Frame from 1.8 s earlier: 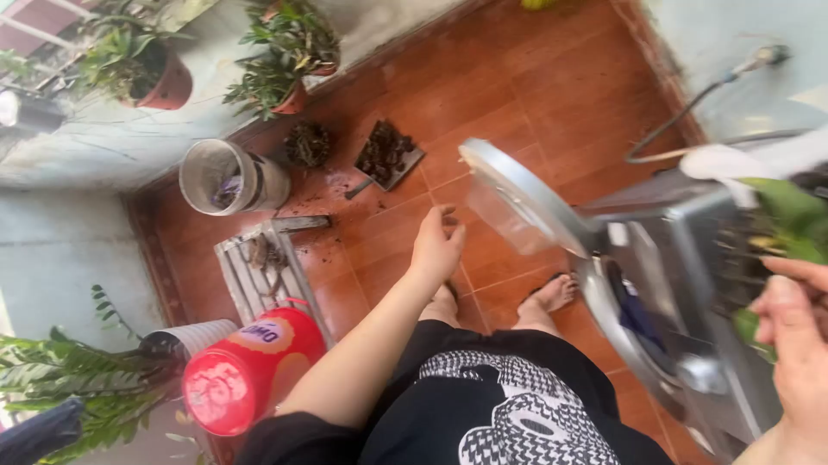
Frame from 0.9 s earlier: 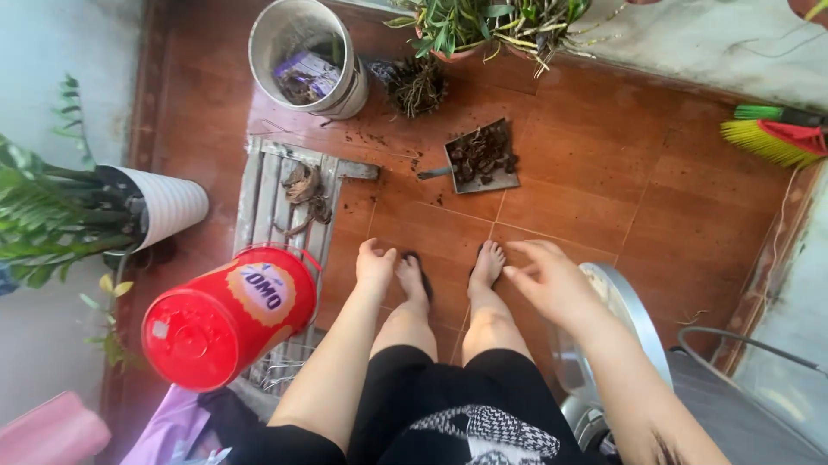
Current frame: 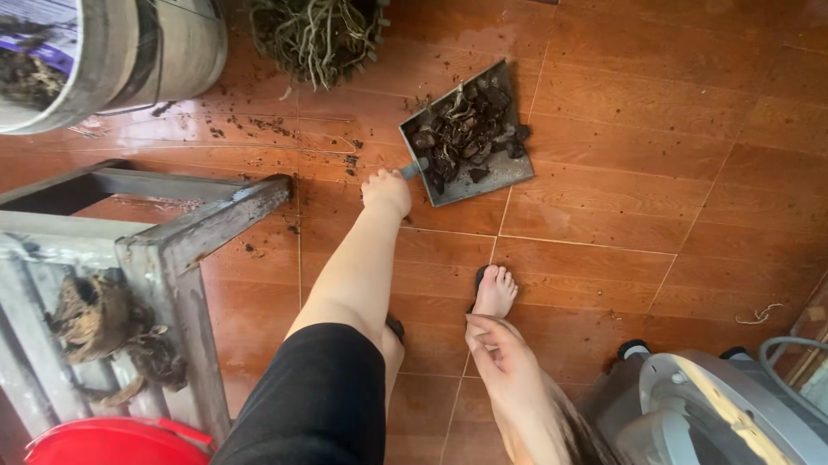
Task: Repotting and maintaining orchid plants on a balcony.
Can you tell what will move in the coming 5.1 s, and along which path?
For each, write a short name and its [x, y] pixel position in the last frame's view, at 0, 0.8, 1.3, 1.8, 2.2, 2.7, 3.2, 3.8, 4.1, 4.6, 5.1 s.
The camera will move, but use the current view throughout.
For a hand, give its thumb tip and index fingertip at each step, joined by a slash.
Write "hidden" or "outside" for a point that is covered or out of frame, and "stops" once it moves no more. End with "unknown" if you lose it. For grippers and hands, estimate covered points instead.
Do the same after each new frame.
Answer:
grey metal dustpan: [467, 138] [566, 259] [772, 394] outside outside outside outside outside outside outside outside
left hand: [400, 194]/[390, 175] [463, 390]/[450, 371] outside outside outside outside outside outside outside outside outside
right hand: [471, 345]/[469, 318] [576, 329]/[630, 292] [795, 458]/outside outside outside outside outside outside outside outside outside

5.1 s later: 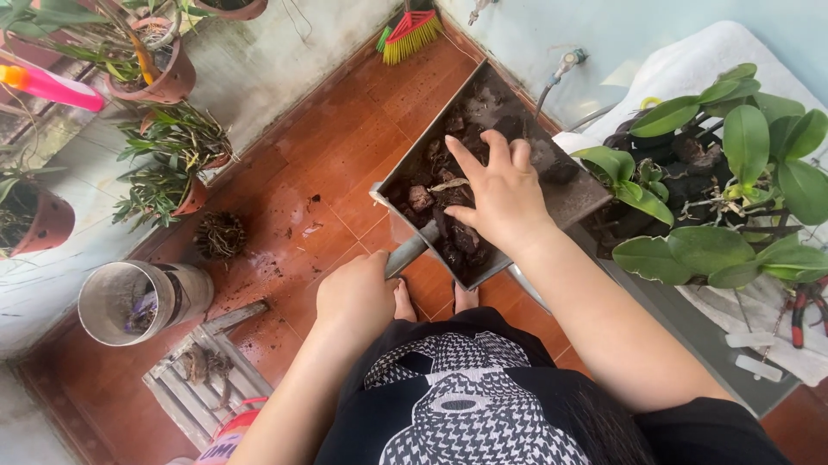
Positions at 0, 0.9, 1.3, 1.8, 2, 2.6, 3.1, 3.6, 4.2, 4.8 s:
grey metal dustpan: [476, 181] [484, 188] [482, 184] [472, 184] [470, 181] [455, 187] stops
clump of bark and dry roots: [472, 181] [487, 171] [658, 121] [678, 120] [673, 119] [686, 143] [664, 149] hidden hidden hidden
left hand: [394, 283]/[383, 271] [397, 287]/[386, 255] [395, 288]/[382, 259] [390, 286]/[378, 261] [388, 286]/[375, 259] [375, 291]/[359, 261] [376, 293]/[361, 262] [373, 297]/[356, 266] [374, 294]/[357, 263] [378, 293]/[363, 262]
right hand: [453, 213]/[451, 141] [486, 194]/[493, 159] [641, 147]/[652, 109] [678, 138]/[703, 107] [678, 131]/[699, 108] [693, 160]/[693, 141] [660, 184]/[667, 169] [691, 197]/[680, 197] [648, 188]/[665, 186] [679, 173]/[647, 160]

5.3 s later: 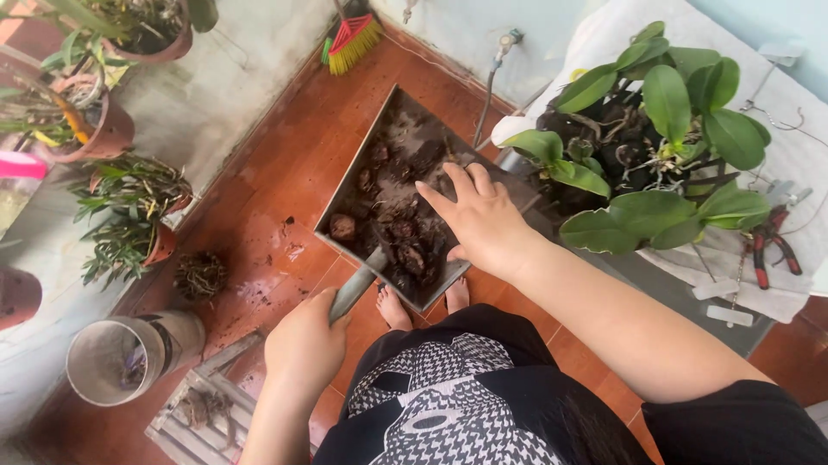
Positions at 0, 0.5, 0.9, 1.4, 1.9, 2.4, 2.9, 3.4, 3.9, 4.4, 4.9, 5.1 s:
grey metal dustpan: [414, 200] [433, 198] [442, 201] [430, 207] [411, 202] [414, 208] [407, 204] [415, 203] [429, 206] [436, 212] [430, 208] [430, 205]
brown bark chunk: hidden hidden hidden [415, 234] [519, 192] [737, 173] [716, 168] [695, 185] stops
left hand: [346, 317]/[334, 293] [350, 307]/[345, 294] [351, 309]/[352, 295] [348, 322]/[336, 294] [339, 323]/[321, 289] [336, 332]/[323, 292] [330, 328]/[314, 293] [341, 322]/[330, 294] [340, 314]/[333, 297] [341, 318]/[337, 304] [343, 320]/[334, 292] [343, 320]/[334, 293]
right hand: [455, 254]/[420, 182] [432, 289]/[394, 233] [431, 280]/[391, 237] [433, 253]/[413, 231] [500, 200]/[488, 200] [719, 153]/[720, 155] [707, 154]/[703, 148] [497, 237]/[496, 210] [425, 300]/[383, 271] [430, 306]/[387, 278] [428, 306]/[387, 277] [431, 281]/[395, 264]

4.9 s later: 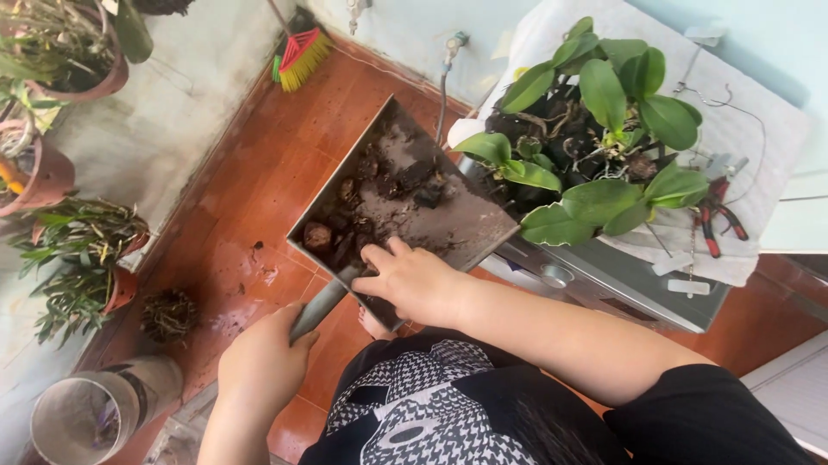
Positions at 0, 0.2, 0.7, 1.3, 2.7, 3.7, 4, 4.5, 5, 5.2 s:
grey metal dustpan: [395, 213] [395, 210] [387, 213] [376, 215] [376, 219] [370, 220] [381, 212] [395, 218] stops
handful of dark bark and charcoal: [373, 269] [380, 258] [553, 122] [581, 126] [560, 135] [568, 147] [569, 159] stops
left hand: [316, 334]/[305, 307] [316, 335]/[305, 308] [314, 340]/[299, 314] [312, 342]/[291, 315] [311, 346]/[290, 319] [308, 349]/[288, 322] [319, 338]/[303, 310] [328, 338]/[318, 317] [329, 337]/[322, 326] [325, 335]/[318, 326]
right hand: [402, 310]/[358, 286] [402, 285]/[365, 272] [542, 157]/[531, 105] [573, 145]/[583, 119] [570, 154]/[554, 117] [592, 145]/[566, 129] [443, 199]/[433, 181] [359, 222]/[353, 169] [348, 278]/[324, 229] [363, 271]/[327, 237]

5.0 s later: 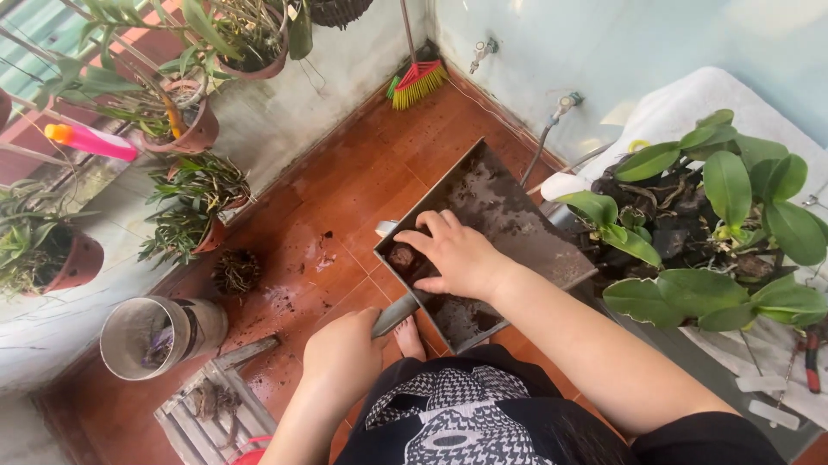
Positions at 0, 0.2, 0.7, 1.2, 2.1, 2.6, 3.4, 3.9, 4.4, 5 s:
grey metal dustpan: [479, 248] [478, 243] [472, 239] [455, 241] [432, 234] [429, 235] [420, 230] stops
handful of bark chunks: [406, 254] [417, 255] [417, 240] [484, 217] [795, 228] [812, 183] [696, 140] [685, 139] [657, 163] hidden
left hand: [386, 335]/[380, 322] [383, 332]/[377, 322] [382, 332]/[376, 315] [353, 345]/[348, 309] [336, 341]/[320, 304] [329, 340]/[316, 304] [327, 344]/[315, 307] [332, 350]/[321, 316] stops
right hand: [416, 284]/[406, 233] [430, 283]/[406, 241] [415, 265]/[401, 245] [469, 236]/[464, 213] [778, 226]/[779, 211] [793, 168]/[795, 167] [674, 143]/[680, 134] [683, 146]/[675, 128] [680, 176]/[654, 149] [672, 205]/[663, 196]

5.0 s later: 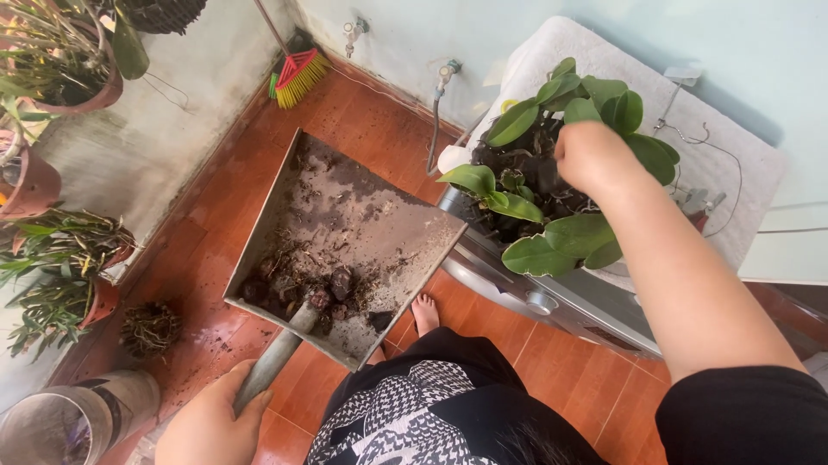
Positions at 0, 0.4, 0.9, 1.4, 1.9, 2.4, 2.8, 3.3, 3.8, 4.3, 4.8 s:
grey metal dustpan: [336, 251] [340, 252] [334, 252] [337, 252] [341, 251] [350, 245] [357, 245] [359, 240] [365, 242] [330, 222] [280, 238]
handful of dark bark bits: hidden hidden hidden hidden hidden hidden [338, 294] [281, 283] [302, 267] [610, 173] [558, 167]
left hand: [266, 399]/[249, 366] [269, 399]/[252, 366] [267, 402]/[247, 369] [267, 398]/[247, 364] [271, 399]/[250, 365] [274, 387]/[259, 357] [271, 384]/[263, 349] [281, 383]/[266, 352] [280, 388]/[266, 352] [252, 370]/[232, 338] [212, 385]/[198, 361]
right hand: [567, 165]/[559, 158] [558, 141]/[541, 128] [560, 166]/[558, 148] [565, 160]/[564, 138] [563, 157]/[548, 124] [449, 188]/[454, 189] [355, 305]/[328, 292] [290, 296]/[254, 283] [302, 296]/[294, 285] [582, 190]/[573, 168] [540, 179]/[532, 161]

